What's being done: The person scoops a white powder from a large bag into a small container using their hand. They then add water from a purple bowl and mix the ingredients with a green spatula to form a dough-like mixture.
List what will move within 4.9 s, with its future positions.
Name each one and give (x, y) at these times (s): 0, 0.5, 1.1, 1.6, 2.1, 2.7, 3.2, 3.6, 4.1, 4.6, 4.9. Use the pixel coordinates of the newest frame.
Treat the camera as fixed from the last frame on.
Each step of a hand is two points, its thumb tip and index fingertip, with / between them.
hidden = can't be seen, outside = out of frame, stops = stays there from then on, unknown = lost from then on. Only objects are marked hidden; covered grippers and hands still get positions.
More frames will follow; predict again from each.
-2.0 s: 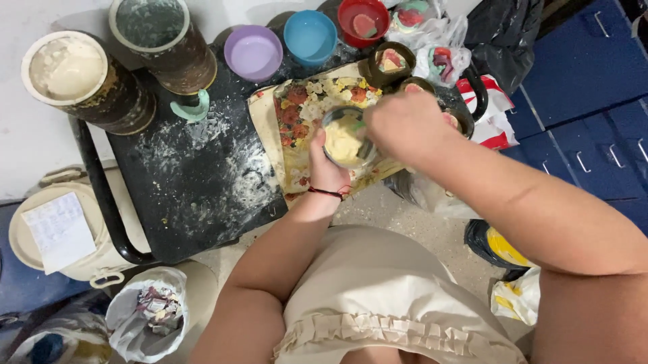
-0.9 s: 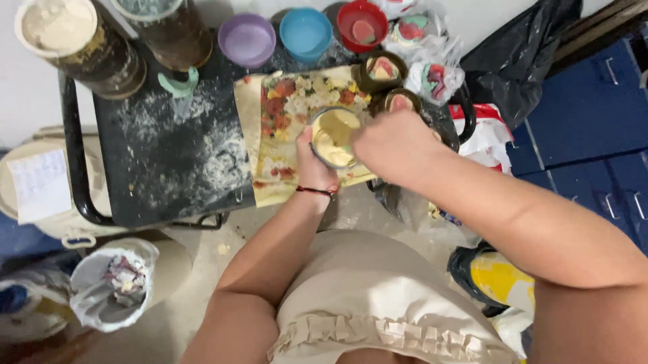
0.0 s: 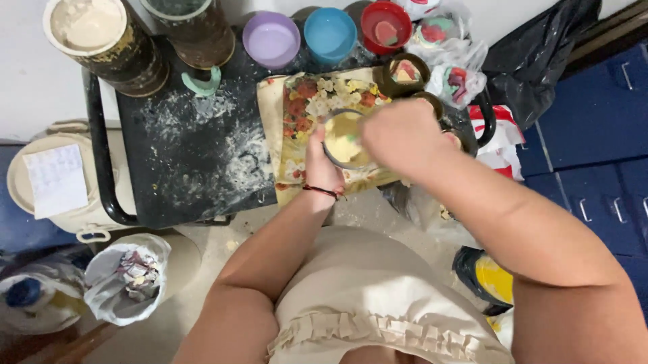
grey mixing bowl: (348, 140) (339, 138) (333, 142) (360, 150) (346, 130) (333, 132) (303, 127) (307, 126) (338, 127) (334, 123) (302, 122)
green spatula: (355, 139) (366, 137) (369, 155) (345, 142) (362, 137) (355, 156) (385, 131) (381, 149) (364, 122) (357, 145) (387, 135)
left hand: (323, 124)/(335, 115) (307, 117)/(334, 114) (302, 121)/(322, 118) (330, 120)/(353, 115) (322, 121)/(323, 104) (303, 116)/(310, 101) (267, 118)/(284, 109) (262, 116)/(290, 109) (313, 110)/(316, 98) (301, 116)/(314, 104) (266, 118)/(289, 114)
right hand: (386, 136)/(385, 147) (386, 141)/(371, 134) (387, 155)/(382, 156) (352, 133)/(362, 135) (370, 141)/(385, 137) (365, 157)/(369, 161) (397, 139)/(395, 141) (388, 157)/(388, 146) (379, 127)/(373, 117) (368, 151)/(365, 160) (395, 145)/(393, 138)

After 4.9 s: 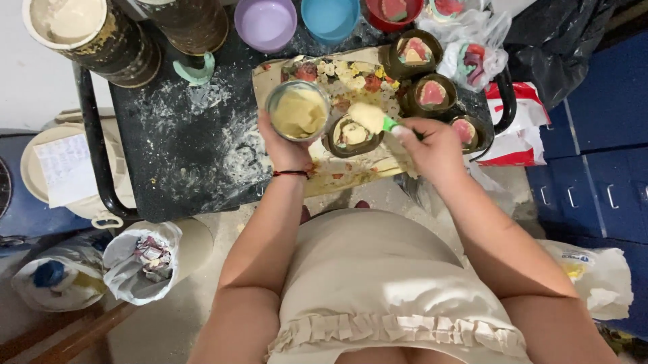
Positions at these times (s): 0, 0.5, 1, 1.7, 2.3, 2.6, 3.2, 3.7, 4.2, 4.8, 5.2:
grey mixing bowl: (299, 111) (309, 113) (339, 119) (325, 109) (300, 109) (309, 111) (343, 115) (358, 115) (343, 111) (297, 106) (305, 108)
green spatula: (389, 124) (395, 131) (365, 101) (376, 138) (378, 137) (387, 128) (360, 135) (378, 83) (351, 150) (374, 133) (371, 137)
left hand: (259, 109)/(286, 103) (273, 107)/(291, 94) (322, 109)/(318, 86) (286, 102)/(304, 82) (255, 106)/(275, 90) (276, 105)/(285, 79) (318, 103)/(326, 79) (356, 102)/(352, 79) (310, 118)/(323, 81) (256, 100)/(269, 80) (264, 99)/(277, 80)
right hand: (397, 134)/(395, 127) (399, 142)/(398, 126) (386, 107)/(378, 99) (385, 143)/(378, 149) (391, 144)/(384, 134) (404, 139)/(397, 123) (379, 148)/(370, 136) (401, 73)/(386, 58) (360, 160)/(349, 150) (390, 143)/(383, 132) (384, 143)/(377, 133)

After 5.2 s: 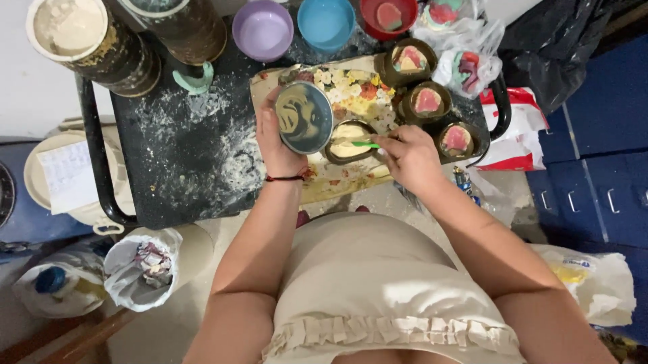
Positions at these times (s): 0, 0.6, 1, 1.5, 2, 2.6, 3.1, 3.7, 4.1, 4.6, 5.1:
grey mixing bowl: (303, 117) (317, 117) (320, 124) (325, 128) (344, 136) (346, 117) (350, 117) (346, 112) (343, 105) (343, 105) (348, 103)
green spatula: (369, 145) (379, 129) (388, 131) (391, 133) (373, 114) (370, 106) (362, 130) (361, 118) (344, 127) (351, 113) (356, 119)
left hand: (262, 109)/(276, 90) (290, 103)/(302, 92) (305, 101)/(320, 96) (302, 102)/(317, 102) (340, 135)/(338, 100) (334, 108)/(336, 75) (312, 102)/(335, 75) (318, 92)/(333, 72) (316, 85)/(328, 64) (318, 82)/(327, 66) (330, 81)/(338, 60)
right hand: (381, 150)/(374, 141) (400, 144)/(390, 126) (416, 140)/(404, 128) (413, 141)/(406, 132) (396, 120)/(390, 107) (400, 117)/(396, 110) (388, 143)/(388, 141) (384, 129)/(384, 136) (372, 139)/(371, 148) (373, 130)/(374, 131) (382, 128)/(378, 123)

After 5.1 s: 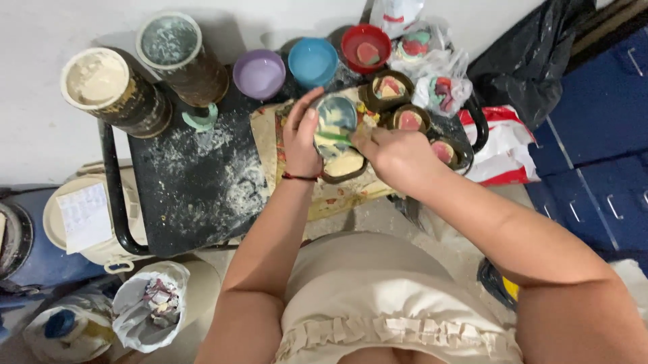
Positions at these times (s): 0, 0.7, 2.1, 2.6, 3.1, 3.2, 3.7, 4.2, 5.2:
grey mixing bowl: (333, 124) (326, 131) (322, 139) (301, 135) (296, 160) (288, 160) (226, 175) (200, 167) (197, 165)
green spatula: (341, 138) (332, 164) (353, 149) (358, 159) (331, 158) (312, 163) (262, 167) (228, 134) (193, 159)
left hand: (315, 107)/(321, 89) (286, 140)/(310, 104) (319, 133)/(309, 110) (283, 132)/(279, 109) (267, 152)/(281, 141) (257, 153)/(276, 143) (198, 178)/(207, 164) (197, 186)/(196, 178) (323, 184)/(316, 171)
right hand: (365, 143)/(361, 139) (344, 180)/(336, 167) (367, 169)/(360, 147) (380, 172)/(370, 172) (356, 165)/(345, 155) (337, 166)/(323, 159) (273, 179)/(266, 179) (239, 149)/(237, 154) (375, 150)/(376, 148)

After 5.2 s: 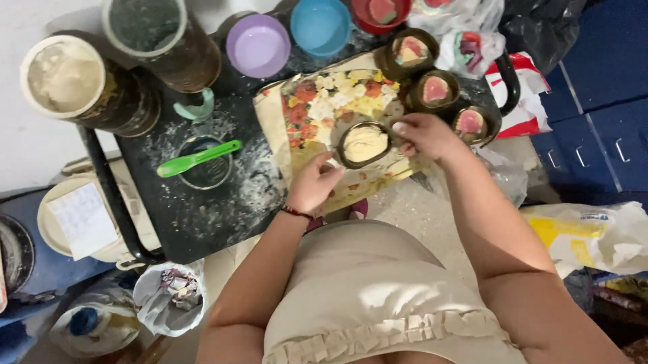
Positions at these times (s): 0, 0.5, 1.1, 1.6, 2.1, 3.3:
left hand: (344, 169)/(332, 153) (340, 154)/(328, 152) (337, 140)/(326, 137) (336, 146)/(328, 151) (338, 146)/(328, 146) (345, 142)/(335, 141)
right hand: (397, 126)/(396, 122) (386, 143)/(382, 133) (388, 143)/(385, 137) (390, 139)/(386, 134) stops

